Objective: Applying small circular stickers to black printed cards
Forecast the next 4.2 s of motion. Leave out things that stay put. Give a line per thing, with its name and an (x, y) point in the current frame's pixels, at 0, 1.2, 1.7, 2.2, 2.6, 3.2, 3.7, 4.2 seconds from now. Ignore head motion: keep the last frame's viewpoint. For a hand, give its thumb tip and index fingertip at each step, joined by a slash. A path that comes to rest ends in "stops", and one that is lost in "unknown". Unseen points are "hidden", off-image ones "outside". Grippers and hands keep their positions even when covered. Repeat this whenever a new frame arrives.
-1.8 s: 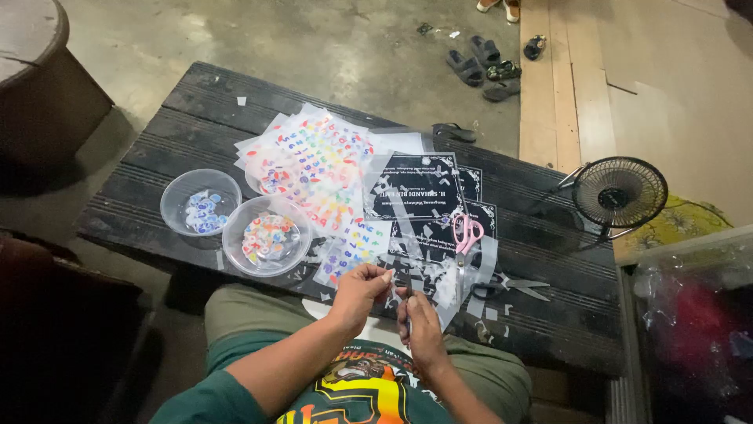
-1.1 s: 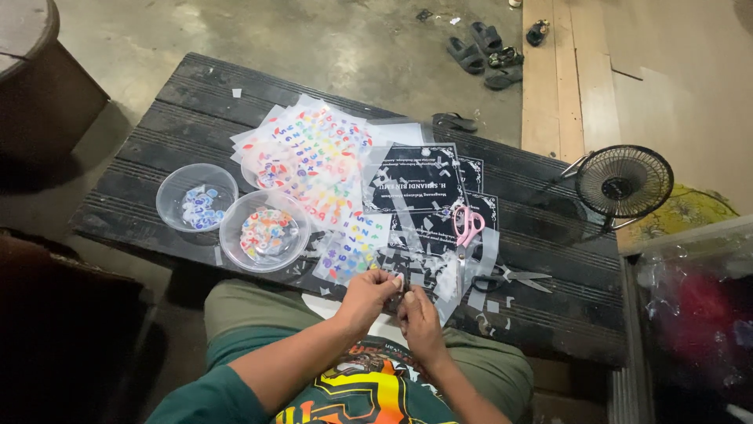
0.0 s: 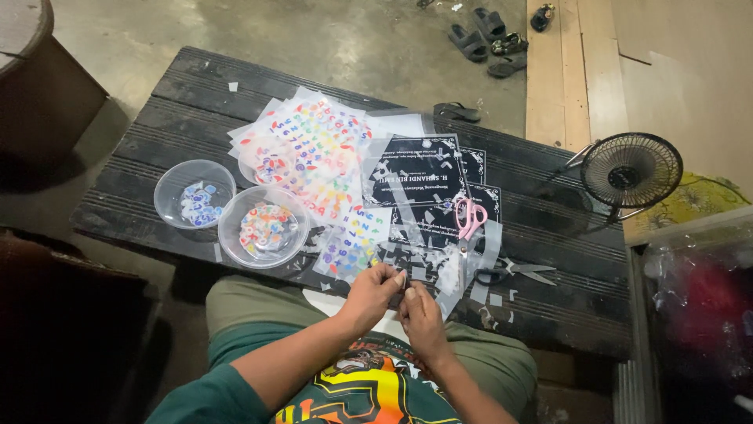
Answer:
small pale sticker cutout: (402, 276) (402, 276) (403, 277) (403, 278) (403, 277) (403, 276) (395, 280) (375, 271)
left hand: (403, 274)/(397, 286) (404, 275)/(396, 285) (404, 275)/(395, 286) (405, 276)/(397, 287) (406, 275)/(398, 287) (406, 274)/(398, 285) (396, 279)/(387, 287) (374, 275)/(367, 279)

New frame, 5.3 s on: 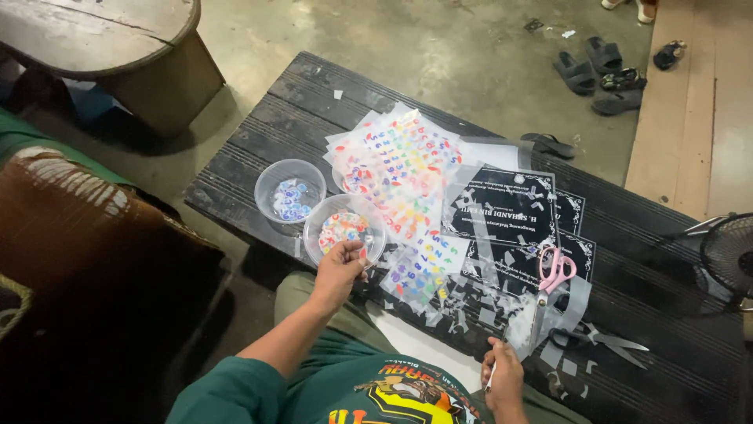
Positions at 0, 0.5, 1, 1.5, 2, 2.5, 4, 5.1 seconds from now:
scissors with dark and white handles: (494, 363) (505, 368) (500, 364) (506, 367) (508, 366) (512, 367) (493, 352) (507, 338)
clear film piece with yellow sticker: hidden hidden hidden (439, 291) (439, 291) (458, 285) (466, 342) (478, 326)
left hand: (364, 257)/(361, 247) (351, 184)/(341, 176) (404, 290)/(408, 277) (403, 308)/(407, 294) (425, 286)/(435, 280) (444, 287)/(446, 282) (454, 345)/(455, 343) (464, 325)/(463, 329)
right hand: (499, 343)/(491, 340) (512, 352)/(501, 348) (502, 347)/(496, 348) (515, 363)/(498, 350) (518, 364)/(497, 351) (510, 360)/(499, 352) (477, 353)/(475, 353) (497, 331)/(491, 324)

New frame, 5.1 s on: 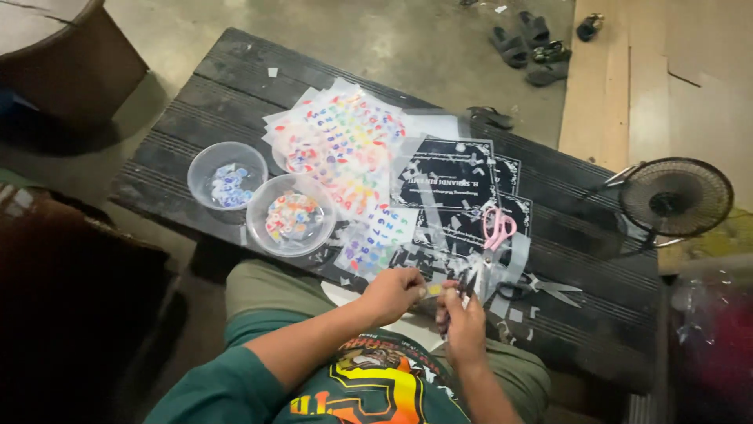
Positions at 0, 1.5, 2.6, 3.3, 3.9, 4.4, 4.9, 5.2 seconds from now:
scissors with dark and white handles: (460, 297) (462, 288) (439, 310) (437, 323) (435, 318) (434, 306) stops
clear film piece with yellow sticker: (433, 290) (437, 281) (438, 279) (438, 277) (434, 272) (439, 286) stops
left hand: (419, 290)/(419, 294) (423, 286)/(425, 279) (425, 279)/(419, 289) (423, 275)/(416, 286) (421, 272)/(411, 283) (426, 281)/(418, 295) stops
right hand: (450, 291)/(445, 286) (445, 281)/(443, 282) (442, 312)/(425, 313) (444, 310)/(422, 315) (443, 311)/(420, 320) (437, 308)/(422, 323) stops

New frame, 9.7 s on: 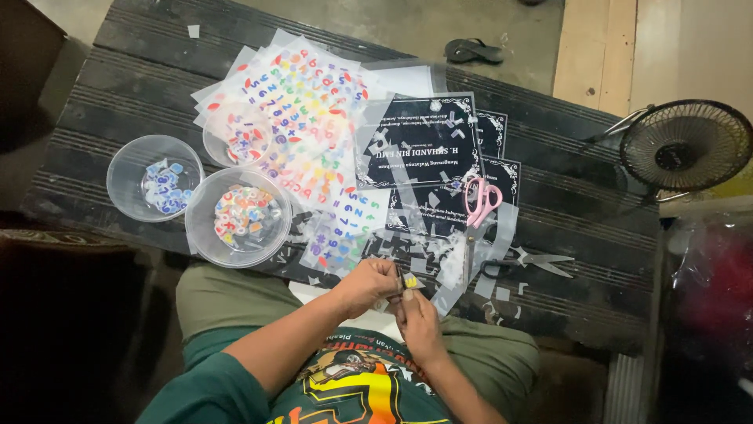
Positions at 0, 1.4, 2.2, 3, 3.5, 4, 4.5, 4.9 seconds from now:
scissors with dark and white handles: (404, 291) (406, 294) (405, 294) (425, 287) (422, 246) (415, 239) (423, 271) (430, 262)
clear film piece with yellow sticker: (411, 281) (413, 283) (412, 284) (414, 248) (414, 247) (411, 253) (404, 286) (406, 263)
left hand: (401, 287)/(387, 287) (397, 288)/(388, 287) (396, 289)/(385, 287) (385, 244)/(380, 249) (366, 219)/(352, 199) (359, 274)/(359, 266) (407, 289)/(404, 284) (405, 255)/(406, 254)
right hand: (408, 292)/(404, 314) (411, 295)/(407, 321) (408, 294)/(404, 319) (432, 275)/(414, 282) (416, 254)/(424, 241) (412, 252)/(418, 241) (405, 278)/(411, 267) (410, 265)/(415, 257)

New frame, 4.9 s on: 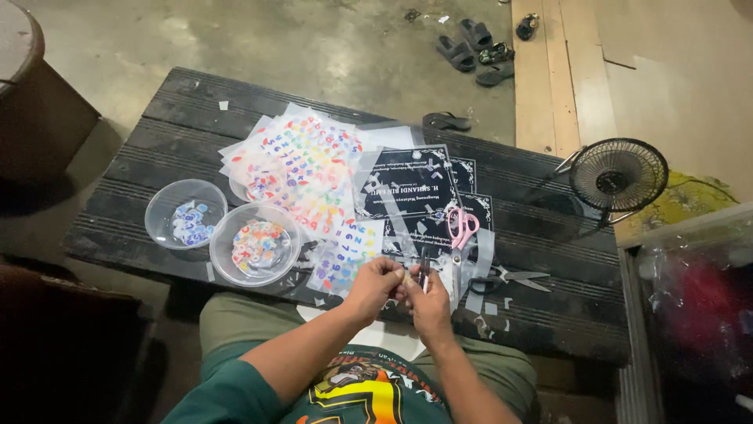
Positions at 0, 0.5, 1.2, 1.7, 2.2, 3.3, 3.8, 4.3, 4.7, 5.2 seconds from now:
scissors with dark and white handles: (425, 276) (422, 275) (437, 300) (439, 310) (454, 291) (442, 285) (446, 286) (436, 297) (439, 301) (441, 299)
clear film piece with yellow sticker: (404, 273) (402, 284) (390, 267) (403, 282) (407, 292) (408, 298) (411, 303) (403, 298) (408, 306) (409, 310)
left hand: (402, 271)/(403, 271) (397, 278)/(396, 276) (395, 268)/(390, 266) (400, 277)/(400, 280) (404, 288)/(399, 293) (400, 287)/(399, 296) (403, 306)/(401, 305) (405, 298)/(395, 302) (405, 300)/(402, 308) (406, 316)/(403, 314)
right hand: (407, 279)/(411, 273) (408, 283)/(413, 276) (441, 308)/(422, 301) (445, 309)/(423, 297) (432, 293)/(432, 285) (417, 294)/(419, 277) (421, 292)/(421, 278) (409, 304)/(409, 290) (417, 309)/(416, 294) (420, 308)/(419, 290)

